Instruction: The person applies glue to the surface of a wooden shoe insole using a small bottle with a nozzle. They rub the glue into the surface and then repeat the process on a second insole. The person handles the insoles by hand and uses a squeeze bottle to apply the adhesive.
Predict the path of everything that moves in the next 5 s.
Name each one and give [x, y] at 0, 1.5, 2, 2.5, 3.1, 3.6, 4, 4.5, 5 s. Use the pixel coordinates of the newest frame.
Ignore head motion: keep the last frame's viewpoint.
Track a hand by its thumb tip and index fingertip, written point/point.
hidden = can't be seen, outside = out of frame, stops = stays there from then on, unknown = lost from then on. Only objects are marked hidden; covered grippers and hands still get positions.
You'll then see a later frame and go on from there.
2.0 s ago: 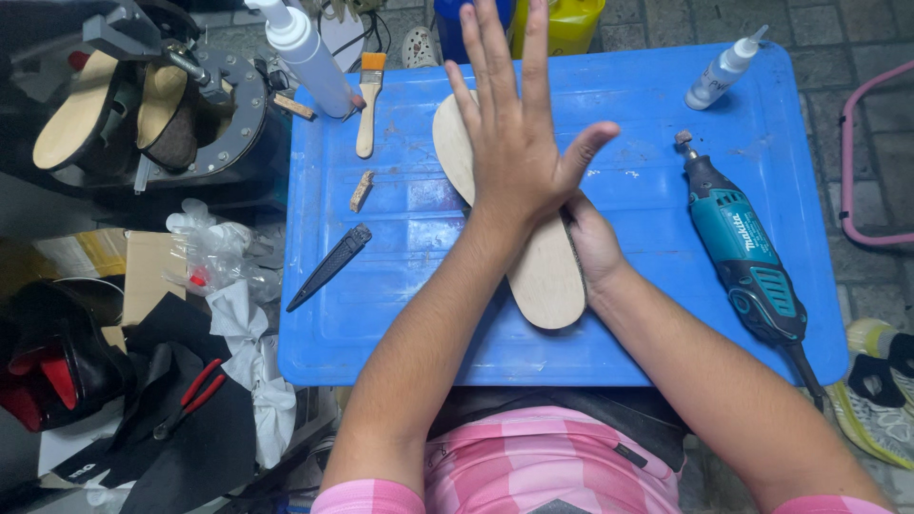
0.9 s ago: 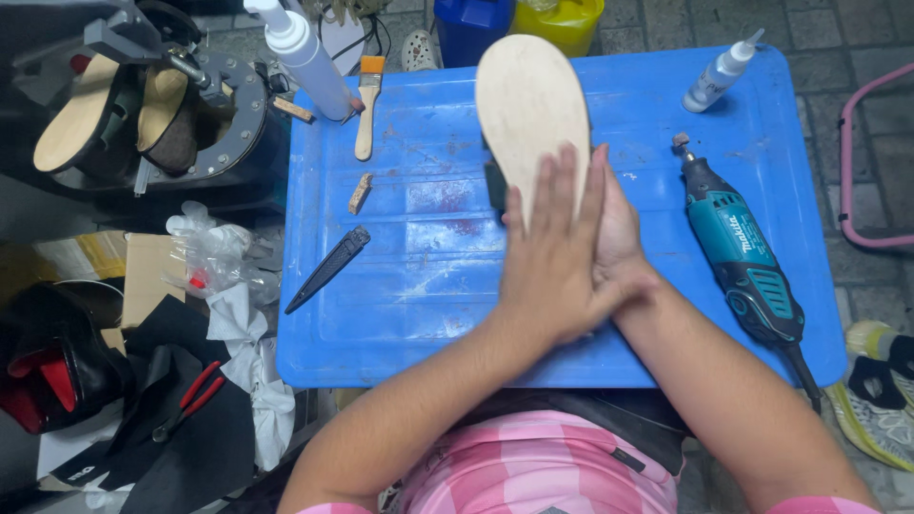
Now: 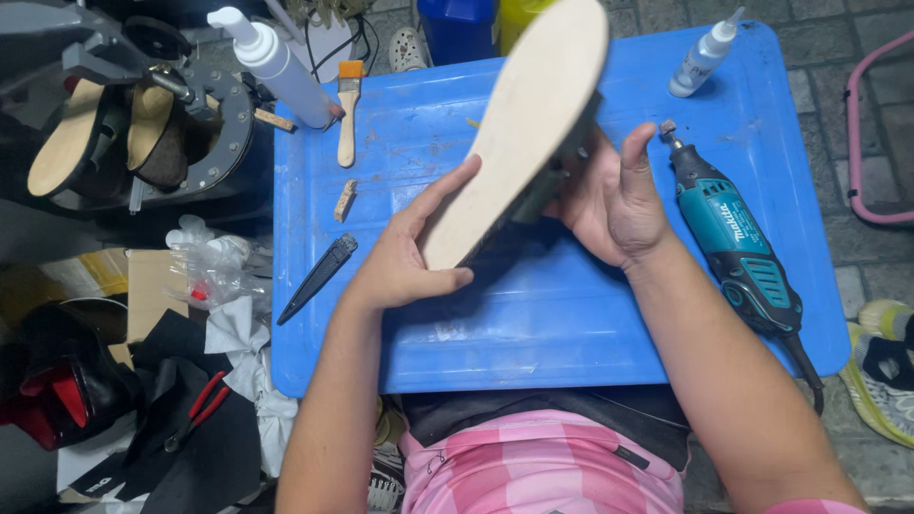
sandal with wooden sole and green straps: [520, 137] [515, 140] [530, 132] [471, 187] [485, 225] [442, 183] [443, 196] [437, 197] [450, 182]
left hand: [466, 280]/[473, 166] [477, 169]/[442, 105] [369, 131]/[363, 57] [436, 136]/[407, 64] [493, 144]/[448, 146] [431, 165]/[388, 180] [577, 227]/[542, 160] [439, 261]/[392, 169] [441, 255]/[398, 179]
right hand: [647, 133]/[552, 100] [571, 178]/[565, 96] [532, 207]/[566, 94] [517, 215]/[509, 124] [571, 168]/[506, 149] [627, 115]/[566, 121] [552, 125]/[558, 109] [454, 211]/[480, 125] [457, 220]/[474, 140]

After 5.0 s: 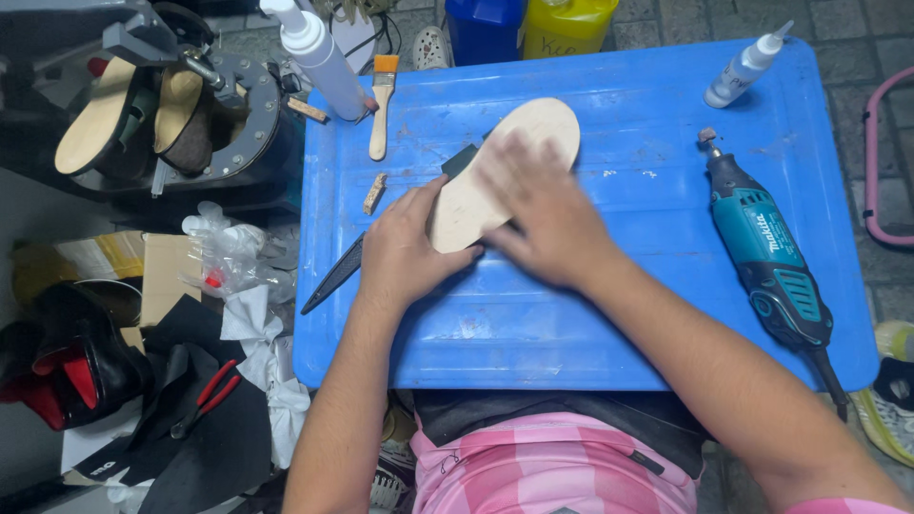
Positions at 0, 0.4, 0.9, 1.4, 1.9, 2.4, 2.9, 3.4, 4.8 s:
sandal with wooden sole and green straps: [497, 178] [546, 167] [531, 212] [574, 156] [552, 198] [539, 173] [563, 177] [581, 135] [507, 230]
left hand: [477, 252]/[439, 174] [574, 258]/[498, 179] [530, 56]/[471, 5] [719, 264]/[627, 138] [558, 40]/outside [672, 183]/[562, 97] [572, 115]/[501, 49] [592, 223]/[553, 150] [451, 132]/[454, 125]
right hand: [495, 217]/[518, 138] [608, 137]/[521, 134] [566, 174]/[505, 189] [617, 142]/[549, 132] [596, 150]/[528, 152] [595, 158]/[539, 133] [602, 156]/[574, 101] [610, 140]/[600, 96] [505, 234]/[510, 155]

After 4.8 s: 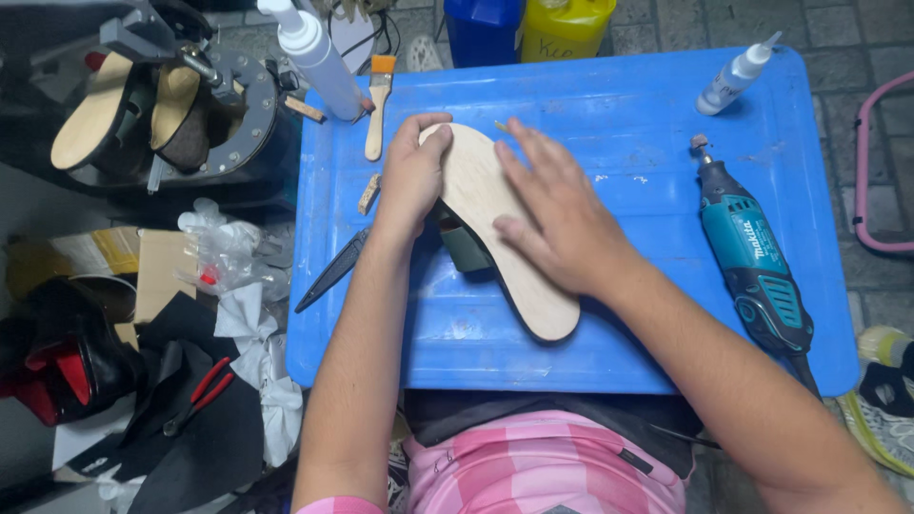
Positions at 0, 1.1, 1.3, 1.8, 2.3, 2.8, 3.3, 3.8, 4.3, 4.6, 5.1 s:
sandal with wooden sole and green straps: [503, 228] [508, 227] [509, 219] [511, 208] [507, 200] [504, 201] [503, 193] [554, 113] [535, 158] [547, 123] [551, 145]
left hand: [448, 129]/[451, 122] [410, 125]/[481, 133] [399, 123]/[480, 107] [415, 104]/[481, 90] [418, 102]/[468, 93] [419, 102]/[468, 91] [390, 106]/[451, 79] [605, 223]/[555, 133] [559, 24]/outside [685, 240]/[677, 129] [584, 198]/[611, 151]
right hand: [500, 233]/[506, 153] [413, 126]/[460, 14] [409, 277]/[435, 160] [445, 138]/[503, 26] [487, 273]/[520, 177] [473, 165]/[512, 80] [586, 204]/[558, 171] [613, 109]/[549, 103] [590, 140]/[521, 148] [642, 164]/[610, 101] [664, 125]/[559, 121]

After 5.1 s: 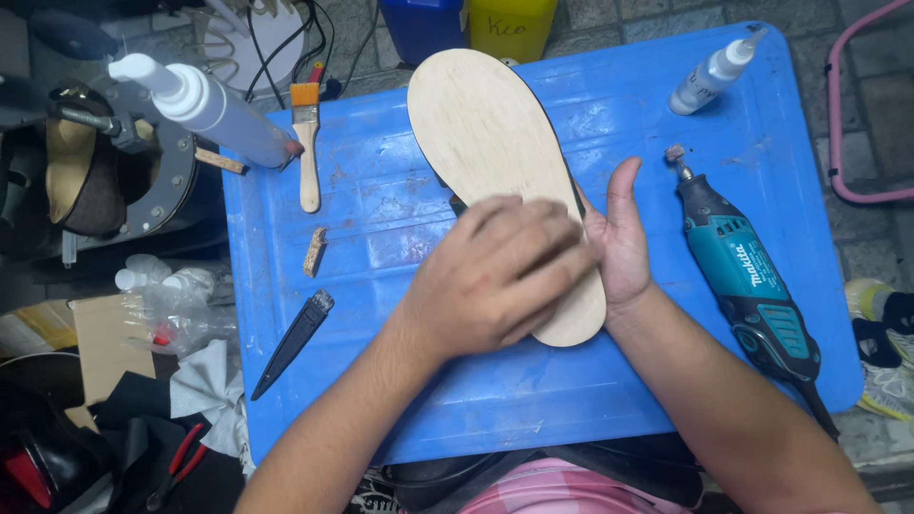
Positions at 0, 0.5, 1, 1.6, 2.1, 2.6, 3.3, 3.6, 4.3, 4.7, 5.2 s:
sandal with wooden sole and green straps: [514, 193] [515, 190] [508, 202] [507, 186] [488, 185] [480, 218] [491, 212] [477, 241] [473, 250] [499, 263] [483, 245]
left hand: [562, 276]/[588, 225] [558, 340]/[581, 293] [557, 338]/[553, 277] [547, 314]/[520, 219] [552, 308]/[530, 246] [569, 239]/[457, 135] [590, 205]/[502, 88] [436, 29]/[432, 25] [359, 181]/[444, 152] [413, 169]/[472, 164] [398, 164]/[454, 161]
right hand: [642, 162]/[519, 162] [636, 163]/[517, 159] [573, 214]/[538, 140] [552, 246]/[557, 131] [532, 271]/[537, 147] [532, 255]/[516, 170] [561, 217]/[523, 164] [541, 255]/[503, 203] [528, 244]/[523, 184] [447, 280]/[446, 162] [394, 350]/[412, 213]

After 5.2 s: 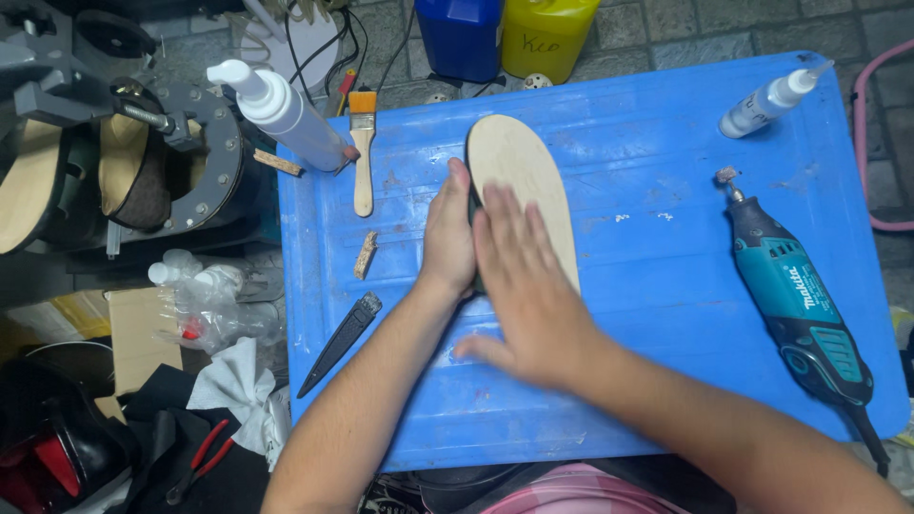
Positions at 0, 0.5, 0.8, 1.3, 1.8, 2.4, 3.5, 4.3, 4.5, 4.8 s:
sandal with wooden sole and green straps: [531, 250] [561, 266] [552, 259] [562, 259] [529, 231] [544, 144] [536, 218] [520, 261] [519, 269] [516, 268]
small glue bottle with nozzle: [765, 103] [765, 103] [765, 103] [765, 103] [765, 103] [765, 103] [765, 103] [745, 100] [682, 160] [611, 189]
left hand: [454, 166]/[504, 165] [495, 189]/[526, 206] [482, 188]/[521, 185] [496, 195]/[533, 204] [432, 160]/[491, 153] [582, 223]/[473, 152] [468, 93]/[478, 89] [512, 165]/[519, 147] [502, 175]/[509, 161] [498, 177]/[506, 165]
right hand: [452, 350]/[478, 215] [522, 251]/[537, 146] [532, 234]/[536, 149] [547, 272]/[563, 178] [547, 311]/[564, 202] [610, 194]/[588, 126] [571, 243]/[570, 199] [718, 120]/[739, 72] [666, 193]/[665, 128] [612, 217]/[600, 170]

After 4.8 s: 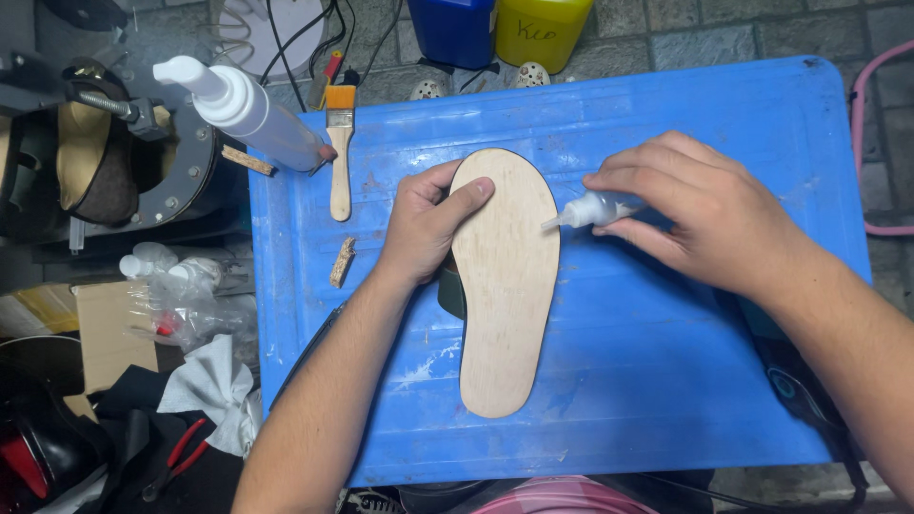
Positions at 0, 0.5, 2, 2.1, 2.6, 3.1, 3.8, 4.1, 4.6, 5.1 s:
small glue bottle with nozzle: [607, 208] [600, 201] [611, 242] [609, 228] [610, 263] [599, 308] [604, 331] [606, 338] [611, 338] [610, 367]
left hand: [487, 185]/[498, 170] [481, 182]/[494, 170] [480, 181]/[491, 169] [481, 181]/[491, 169] [483, 177]/[494, 166] [481, 175]/[493, 164] [473, 167]/[490, 160] [473, 166]/[490, 159] [472, 165]/[489, 158] [466, 161]/[484, 153]
right hand: [607, 234]/[596, 185] [605, 225]/[590, 183] [603, 265]/[591, 221] [602, 255]/[594, 209] [600, 292]/[593, 248] [595, 325]/[586, 282] [600, 348]/[587, 300] [600, 354]/[592, 310] [602, 362]/[597, 319] [603, 382]/[590, 338]

